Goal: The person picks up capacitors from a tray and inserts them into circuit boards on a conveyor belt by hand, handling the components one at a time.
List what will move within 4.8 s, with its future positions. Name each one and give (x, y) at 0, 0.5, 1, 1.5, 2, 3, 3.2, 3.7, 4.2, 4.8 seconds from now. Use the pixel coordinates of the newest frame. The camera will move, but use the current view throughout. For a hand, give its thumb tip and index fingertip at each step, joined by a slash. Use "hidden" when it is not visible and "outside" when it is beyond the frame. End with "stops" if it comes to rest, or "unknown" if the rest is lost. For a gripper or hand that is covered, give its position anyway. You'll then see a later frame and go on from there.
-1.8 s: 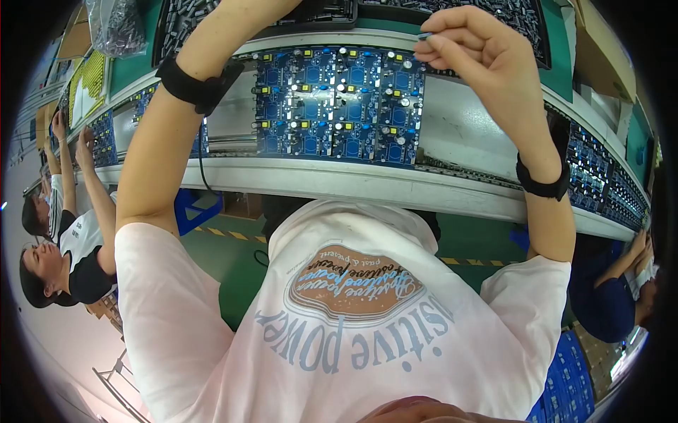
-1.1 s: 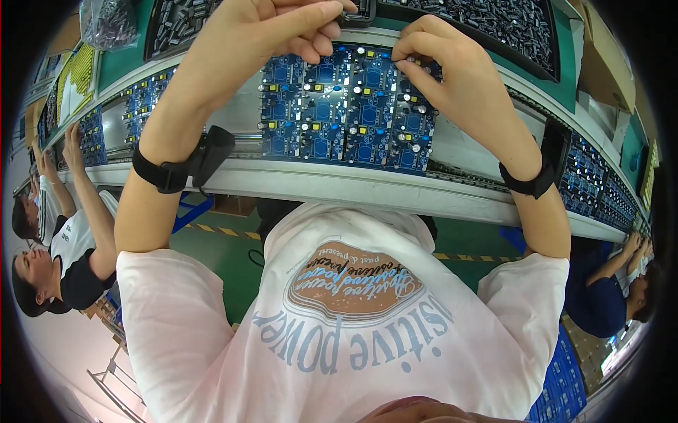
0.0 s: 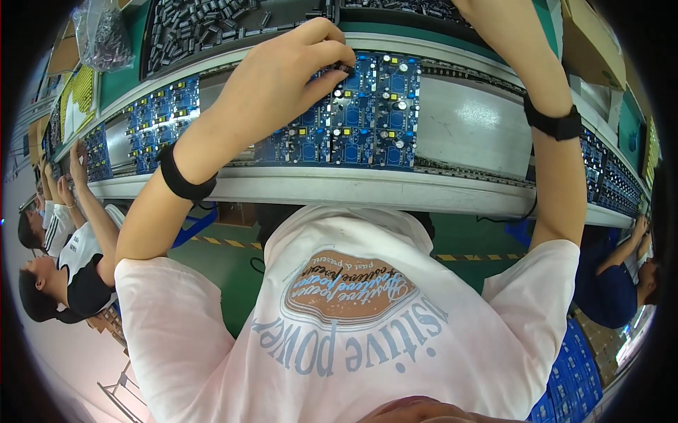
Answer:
large black capacitor: (344, 68) (355, 67) (365, 64) stops
small black capacitor: hidden (439, 24) (430, 46) (377, 101) (382, 98) (412, 61) (413, 60) (417, 56) (421, 52) (408, 39)
large black capacitor: hidden hidden hidden hidden hidden (329, 83) (347, 93) (365, 107) (366, 99) hidden
left hand: (342, 73)/(346, 60) (346, 69)/(354, 59) (318, 34)/(321, 16) (272, 10)/outside (293, 55)/(305, 47) (316, 90)/(335, 72) (333, 99)/(345, 80) (359, 113)/(368, 100) (355, 105)/(368, 90) (342, 106)/(356, 91)
right hand: outside (449, 28)/(438, 24) (438, 50)/(424, 38) (385, 100)/(383, 89) (386, 99)/(387, 91) (425, 56)/(424, 41) (397, 102)/(395, 84) (393, 101)/(392, 96) (423, 62)/(424, 52) (430, 46)/(418, 33)

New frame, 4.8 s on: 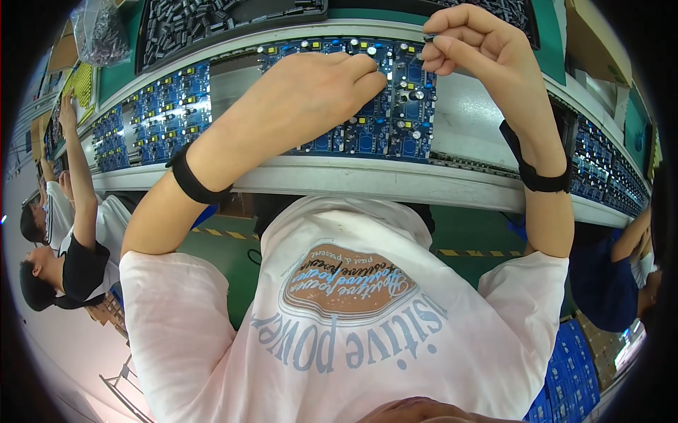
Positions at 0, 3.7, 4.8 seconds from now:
large black capacitor: hidden (357, 132) (387, 134)
small black capacitor: hidden (433, 65) (436, 85)
left hand: (353, 101)/(369, 87) (343, 138)/(356, 123) (261, 13)/(263, 7)
right hand: (452, 46)/(440, 31) (474, 97)/(469, 86) (445, 85)/(430, 74)

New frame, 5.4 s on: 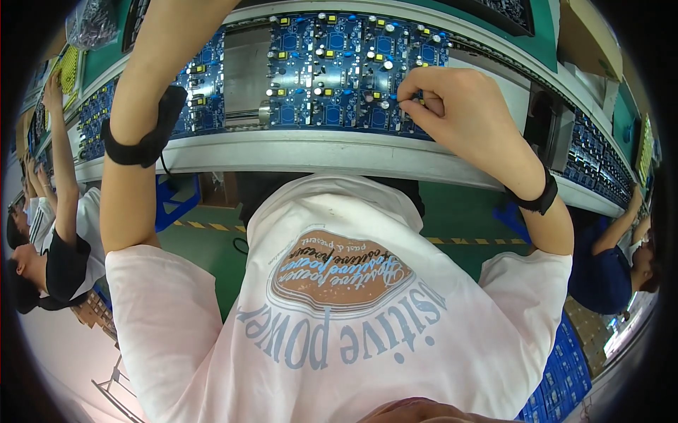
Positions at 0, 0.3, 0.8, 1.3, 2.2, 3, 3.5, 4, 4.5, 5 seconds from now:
large black capacitor: hidden hidden (310, 13) (320, 21) (347, 27) (357, 34) (379, 29) stops
small black capacitor: hidden hidden hidden hidden outside outside (435, 9) (391, 25) (392, 31) (393, 35)
left hand: outside outside (302, 23)/(317, 5) (306, 24)/(328, 16) (340, 36)/(349, 23) (343, 38)/(356, 22) outside outside outside (293, 5)/outside
right hand: (408, 102)/(407, 93) (411, 104)/(411, 95) (420, 95)/(416, 87) outside outside outside (450, 8)/outside (406, 27)/(396, 17) (407, 30)/(401, 25) (407, 36)/(400, 30)

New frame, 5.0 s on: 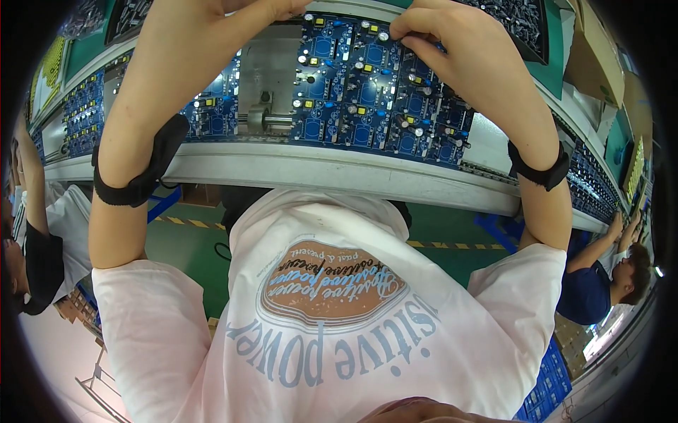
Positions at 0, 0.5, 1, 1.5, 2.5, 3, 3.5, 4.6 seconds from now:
large black capacitor: hidden (312, 3) (323, 19) (346, 31) (363, 72) (371, 72) (382, 73) hidden
small black capacitor: hidden hidden hidden hidden (469, 30) (473, 31) (489, 35) (465, 49)
left hand: outside (304, 14)/(312, 5) (321, 31)/(329, 14) (329, 26)/(352, 23) (340, 76)/(360, 60) (344, 76)/(372, 63) (341, 75)/(375, 62) (327, 85)/(338, 75)

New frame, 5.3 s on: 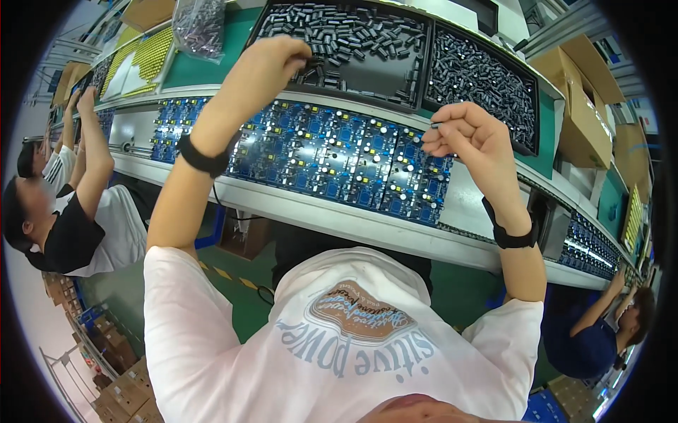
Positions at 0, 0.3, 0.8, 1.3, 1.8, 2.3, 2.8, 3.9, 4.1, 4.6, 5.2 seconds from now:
small black capacitor: (435, 125) (417, 135) (404, 160) (402, 160) (399, 162) hidden hidden hidden hidden hidden hidden
large black capacitor: hidden hidden (346, 108) (346, 134) (362, 150) (379, 184) (384, 189) (392, 191) stops
small black capacitor: hidden hidden hidden hidden hidden hidden hidden (419, 175) (404, 186) (407, 192) hidden
left hand: (309, 65)/(312, 54) (318, 53)/(319, 43) (337, 110)/(347, 96) (341, 128)/(359, 130) (346, 149)/(365, 143) (367, 186)/(376, 175) (363, 188)/(379, 180) (328, 62)/(329, 55) (330, 64)/(332, 55) (352, 102)/(360, 90) (354, 130)/(367, 125)
right hand: (442, 125)/(432, 118) (421, 137)/(420, 130) (408, 161)/(407, 153) (406, 160)/(407, 154) (403, 164)/(404, 157) (482, 93)/(486, 92) (484, 87)/(487, 87) (425, 178)/(424, 171) (413, 189)/(413, 182) (409, 193)/(412, 187) (420, 182)/(417, 174)

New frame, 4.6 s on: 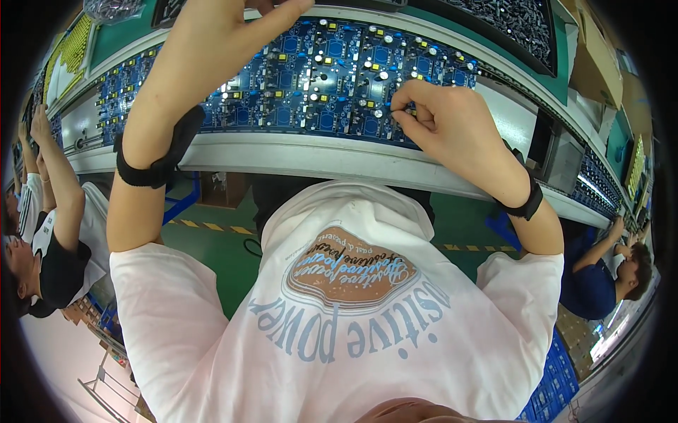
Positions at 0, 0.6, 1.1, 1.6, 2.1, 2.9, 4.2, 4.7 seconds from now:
large black capacitor: hidden (324, 37) (323, 33) (327, 41) (343, 41) (364, 39) stops
small black capacitor: hidden hidden hidden outside (446, 9) (374, 38) (379, 45) hidden
left hand: (300, 3)/outside (309, 39)/(329, 32) (309, 35)/(326, 26) (321, 46)/(330, 32) (314, 47)/(338, 32) outside outside (304, 15)/(331, 9)
right hand: (397, 113)/(400, 107) (411, 99)/(405, 90) outside (513, 21)/(513, 12) (452, 7)/(436, 3) (383, 42)/(378, 30) (392, 46)/(383, 36) outside

